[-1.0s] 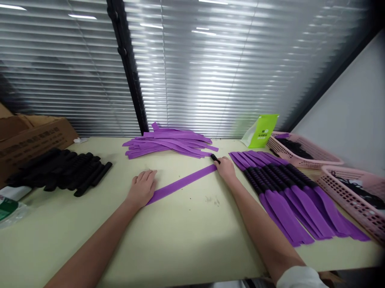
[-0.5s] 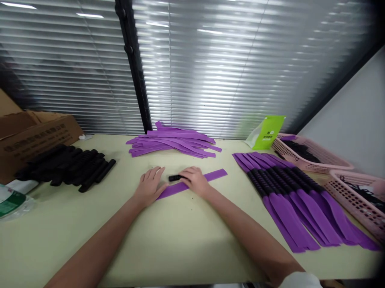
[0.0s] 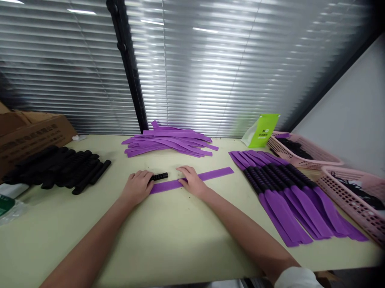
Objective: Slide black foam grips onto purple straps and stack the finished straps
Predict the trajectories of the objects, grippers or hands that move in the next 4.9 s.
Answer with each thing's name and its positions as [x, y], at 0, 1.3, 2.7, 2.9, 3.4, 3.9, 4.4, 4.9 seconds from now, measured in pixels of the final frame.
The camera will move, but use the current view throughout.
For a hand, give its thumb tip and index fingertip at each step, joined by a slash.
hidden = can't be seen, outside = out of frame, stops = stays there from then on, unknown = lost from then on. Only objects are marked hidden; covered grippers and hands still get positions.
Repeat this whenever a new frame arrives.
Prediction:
black ribbed foam grip: [158, 177] [139, 172] [142, 180] [143, 181] [145, 181] [144, 181] [145, 183] [140, 180]
purple strap: [188, 181] [190, 176] [189, 178] [189, 178] [189, 177] [188, 176] [184, 177] [180, 177]
left hand: [152, 181]/[154, 177] [140, 174]/[142, 169] [149, 181]/[146, 182] [151, 182]/[150, 182] [152, 184]/[151, 182] [151, 183]/[151, 181] [152, 185]/[152, 184] [147, 182]/[146, 180]
right hand: [180, 180]/[174, 169] [155, 180]/[154, 173] [152, 187]/[148, 177] [152, 185]/[149, 180] [154, 183]/[153, 180] [154, 184]/[153, 178] [155, 185]/[153, 185] [156, 183]/[153, 178]

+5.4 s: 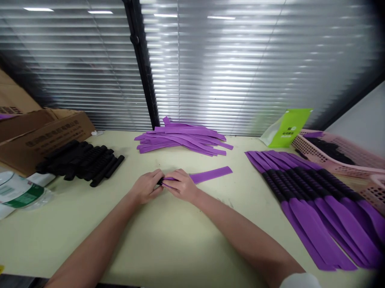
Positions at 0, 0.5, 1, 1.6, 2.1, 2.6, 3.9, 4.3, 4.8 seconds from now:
black ribbed foam grip: [155, 182] [152, 179] [154, 180] [156, 181] [157, 181] [155, 179] [155, 180] [156, 181] [162, 170]
purple strap: [191, 179] [188, 178] [186, 178] [183, 178] [182, 179] [182, 177] [179, 178] [176, 180] [180, 170]
left hand: [162, 184]/[163, 182] [158, 182]/[159, 179] [161, 183]/[162, 180] [162, 183]/[162, 181] [164, 183]/[165, 182] [162, 183]/[162, 180] [161, 183]/[162, 181] [164, 184]/[164, 182] [157, 174]/[153, 173]
right hand: [163, 186]/[161, 184] [166, 184]/[162, 180] [163, 185]/[162, 180] [166, 183]/[163, 182] [165, 184]/[166, 184] [164, 185]/[163, 180] [165, 185]/[163, 181] [165, 186]/[163, 183] [175, 172]/[176, 167]

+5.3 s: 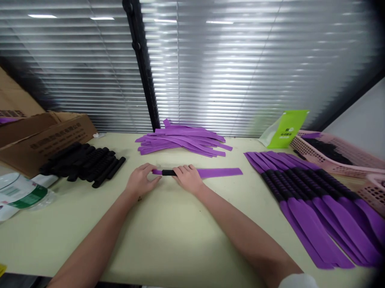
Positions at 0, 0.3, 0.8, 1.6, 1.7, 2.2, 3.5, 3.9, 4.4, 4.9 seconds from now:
black ribbed foam grip: [173, 173] [175, 172] [175, 173] [186, 168] [187, 168] [180, 171] [181, 171] [176, 174] [177, 174] [179, 174]
purple strap: [194, 173] [195, 171] [195, 172] [184, 168] [184, 168] [178, 171] [180, 172] [175, 174] stops
left hand: [161, 176]/[158, 172] [160, 167]/[158, 173] [163, 173]/[159, 177] [144, 165]/[143, 169] [144, 164]/[142, 164] [158, 172]/[158, 166] [165, 178]/[165, 172] [166, 178]/[168, 175] [165, 177]/[165, 179] [130, 159]/[134, 157]
right hand: [172, 175]/[174, 171] [177, 173]/[175, 169] [174, 175]/[177, 171] [182, 170]/[187, 166] [183, 170]/[186, 166] [178, 172]/[180, 170] [183, 176]/[186, 169] [181, 178]/[184, 171] [181, 178]/[184, 170] [223, 149]/[215, 146]

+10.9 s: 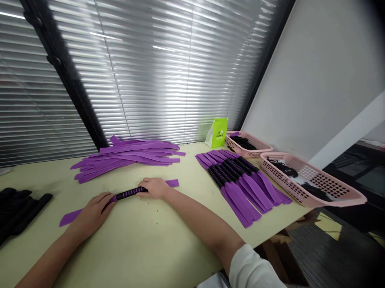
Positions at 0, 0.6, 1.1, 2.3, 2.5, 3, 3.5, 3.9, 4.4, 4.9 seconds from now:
black ribbed foam grip: [130, 193] [130, 193] [130, 193] [232, 156] [230, 158] [233, 163] [231, 166] hidden hidden hidden
purple strap: [129, 193] [129, 193] [129, 193] [233, 156] [231, 158] [233, 163] [231, 166] hidden hidden hidden
right hand: [136, 196]/[139, 188] [137, 195]/[139, 188] [136, 195]/[140, 188] [235, 156]/[237, 158] [231, 158]/[235, 160] [230, 158]/[234, 159] [224, 172]/[228, 169] [220, 173]/[227, 172] [216, 171]/[223, 170] [217, 172]/[224, 170]

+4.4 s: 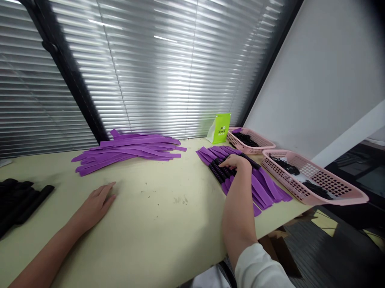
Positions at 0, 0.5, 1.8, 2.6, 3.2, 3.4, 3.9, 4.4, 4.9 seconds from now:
purple strap: hidden hidden [154, 153] [144, 157] [121, 192] [124, 191] [143, 175] [144, 175] [147, 172]
left hand: [115, 196]/[115, 183] [115, 195]/[115, 183] [115, 195]/[118, 188] [115, 195]/[119, 188] [115, 195]/[116, 182] [116, 196]/[119, 186] [116, 196]/[121, 185] [116, 196]/[119, 186] [106, 191]/[110, 188]
right hand: [217, 167]/[224, 166] [218, 168]/[225, 167] [173, 163]/[174, 157] [157, 173]/[160, 169] [126, 217]/[118, 198] [134, 205]/[126, 193] [157, 170]/[158, 165] [158, 170]/[160, 166] [159, 166]/[162, 167]

